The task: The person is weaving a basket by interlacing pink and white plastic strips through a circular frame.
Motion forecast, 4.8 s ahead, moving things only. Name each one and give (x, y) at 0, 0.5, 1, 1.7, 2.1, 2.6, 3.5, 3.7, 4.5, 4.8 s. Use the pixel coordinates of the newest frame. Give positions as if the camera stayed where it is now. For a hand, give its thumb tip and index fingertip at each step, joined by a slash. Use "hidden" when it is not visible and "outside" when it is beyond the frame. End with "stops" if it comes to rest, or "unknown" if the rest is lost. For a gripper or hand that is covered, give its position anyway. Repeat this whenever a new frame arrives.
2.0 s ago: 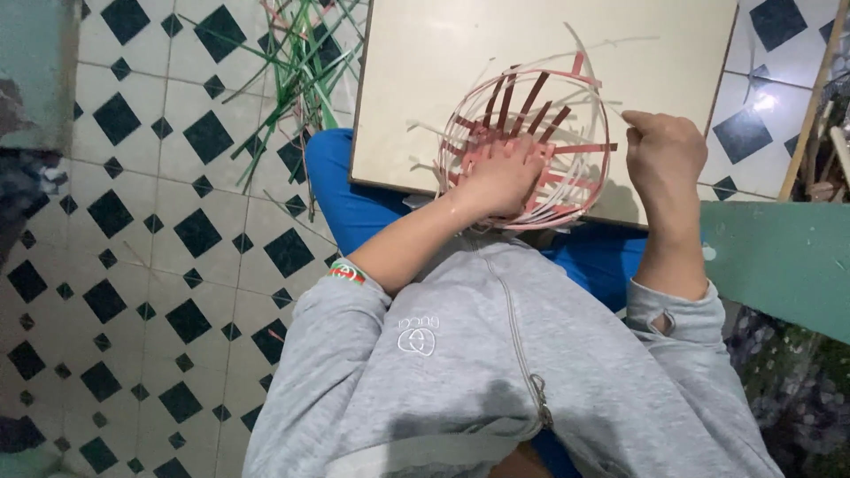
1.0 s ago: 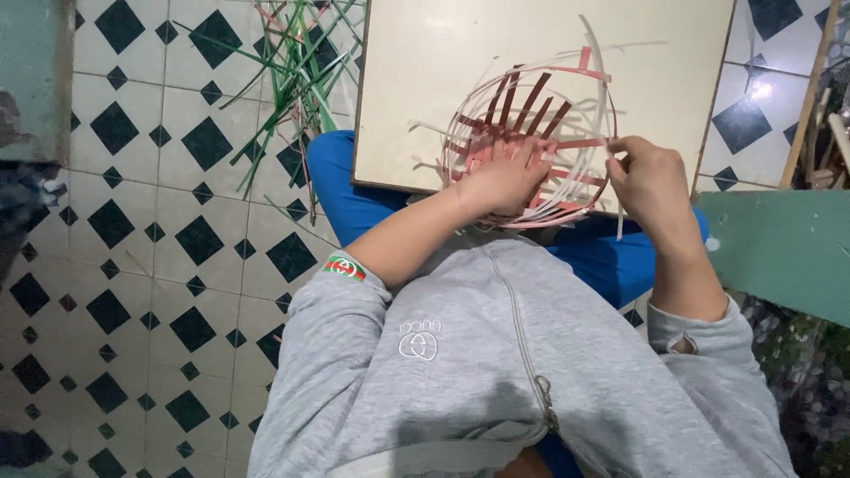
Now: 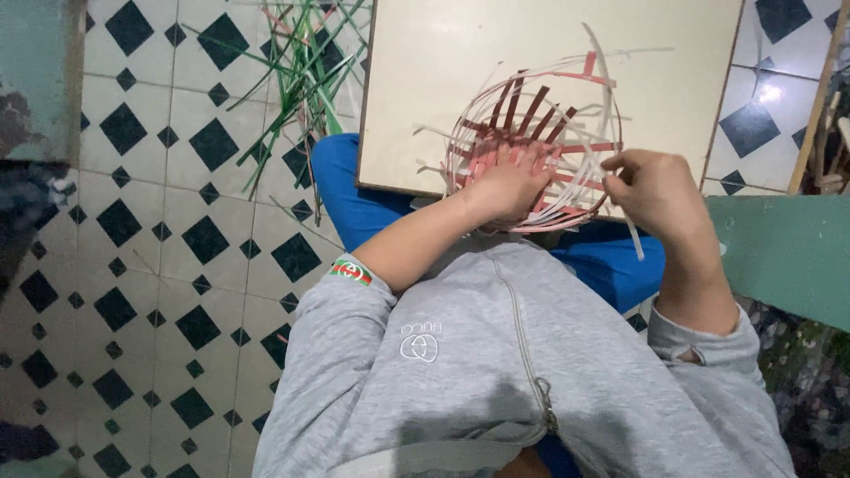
left hand: (519, 210)/(548, 171) (523, 203)/(546, 177) (535, 166)/(570, 135) (564, 174)/(562, 152) (564, 171)/(553, 150) (564, 170)/(570, 128) (571, 147)/(592, 141) (570, 150)/(577, 156) (547, 159)/(572, 154) (536, 189)/(573, 160)
right hand: (605, 180)/(608, 170) (619, 169)/(621, 159) (650, 151)/(643, 161) (650, 147)/(639, 143) (650, 150)/(637, 143) (604, 184)/(604, 171) (607, 174)/(612, 167) (604, 177)/(598, 169) (556, 200)/(572, 218) (572, 197)/(570, 194)

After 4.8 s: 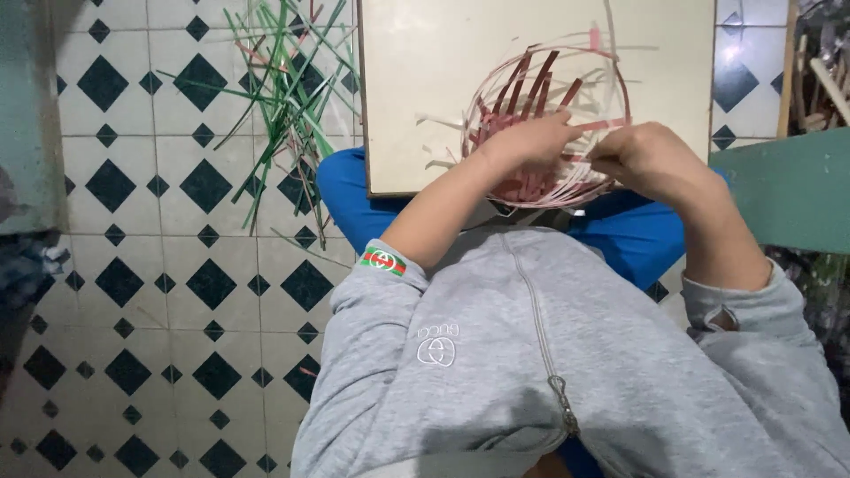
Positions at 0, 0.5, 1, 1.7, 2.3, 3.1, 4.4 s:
pink and white woven basket: (546, 129) (545, 132) (545, 132) (541, 133) (559, 131) (522, 113) (516, 135)
left hand: (557, 166)/(588, 132) (553, 185)/(572, 154) (557, 187)/(573, 152) (585, 170)/(583, 159) (510, 101)/(503, 80) (461, 89)/(458, 60) (513, 196)/(529, 137)
right hand: (595, 168)/(592, 165) (600, 187)/(595, 181) (595, 177)/(585, 172) (619, 129)/(615, 135) (638, 129)/(636, 112) (597, 116)/(602, 95) (574, 82)/(575, 62)

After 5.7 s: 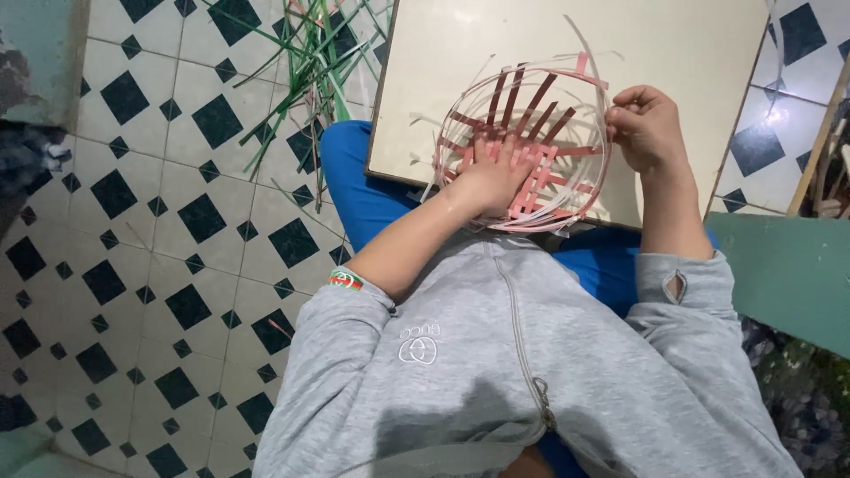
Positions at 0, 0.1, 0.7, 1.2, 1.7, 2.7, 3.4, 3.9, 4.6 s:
left hand: (501, 212)/(525, 165) (502, 217)/(526, 166) (502, 208)/(529, 163) (492, 186)/(536, 155) (494, 201)/(527, 164) (511, 204)/(534, 154) (506, 72)/(507, 70) (497, 73)/(501, 74) (515, 88)/(513, 49)
right hand: (603, 115)/(615, 99) (598, 121)/(611, 107) (616, 112)/(618, 106) (621, 97)/(615, 87) (561, 121)/(561, 112) (598, 98)/(593, 75) (593, 127)/(597, 103) (587, 133)/(587, 120) (595, 131)/(593, 122)

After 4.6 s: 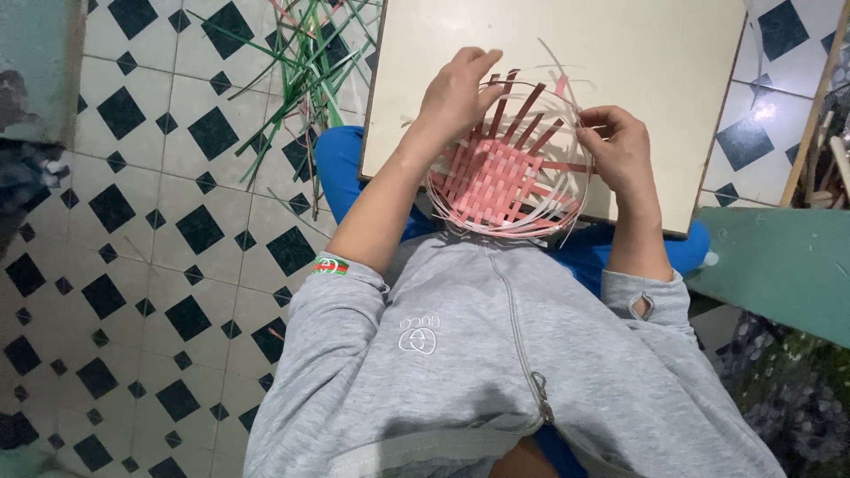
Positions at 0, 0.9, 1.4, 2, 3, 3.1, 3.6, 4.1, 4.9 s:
pink and white woven basket: (510, 158) (508, 163) (510, 153) (505, 161) (503, 159) (503, 156) (502, 162) (509, 162) (522, 181)
left hand: (501, 89)/(497, 51) (515, 88)/(529, 101) (511, 79)/(526, 90) (523, 84)/(529, 101) (528, 76)/(531, 86) (541, 88)/(539, 78) (535, 99)/(543, 72) (551, 88)/(554, 77) (452, 184)/(400, 135)
right hand: (580, 128)/(578, 119) (583, 126)/(576, 118) (589, 100)/(591, 85) (574, 110)/(573, 96) (568, 86)/(561, 81) (570, 78)/(565, 72) (553, 89)/(551, 84) (600, 118)/(592, 110) (613, 172)/(605, 136)

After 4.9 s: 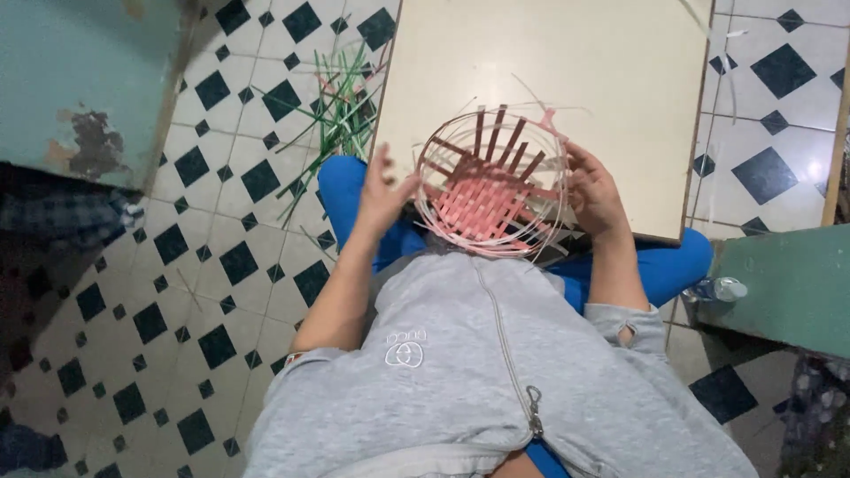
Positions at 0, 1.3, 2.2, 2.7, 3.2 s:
pink and white woven basket: (493, 183) (488, 148) (451, 170) (448, 174) (454, 169)
left hand: (424, 181)/(383, 144) (407, 132)/(420, 105) (510, 146)/(498, 112) (494, 147)/(497, 136) (507, 126)/(496, 126)
right hand: (569, 168)/(565, 142) (575, 114)/(561, 118) (519, 149)/(526, 156) (514, 153)/(517, 160) (527, 144)/(522, 145)

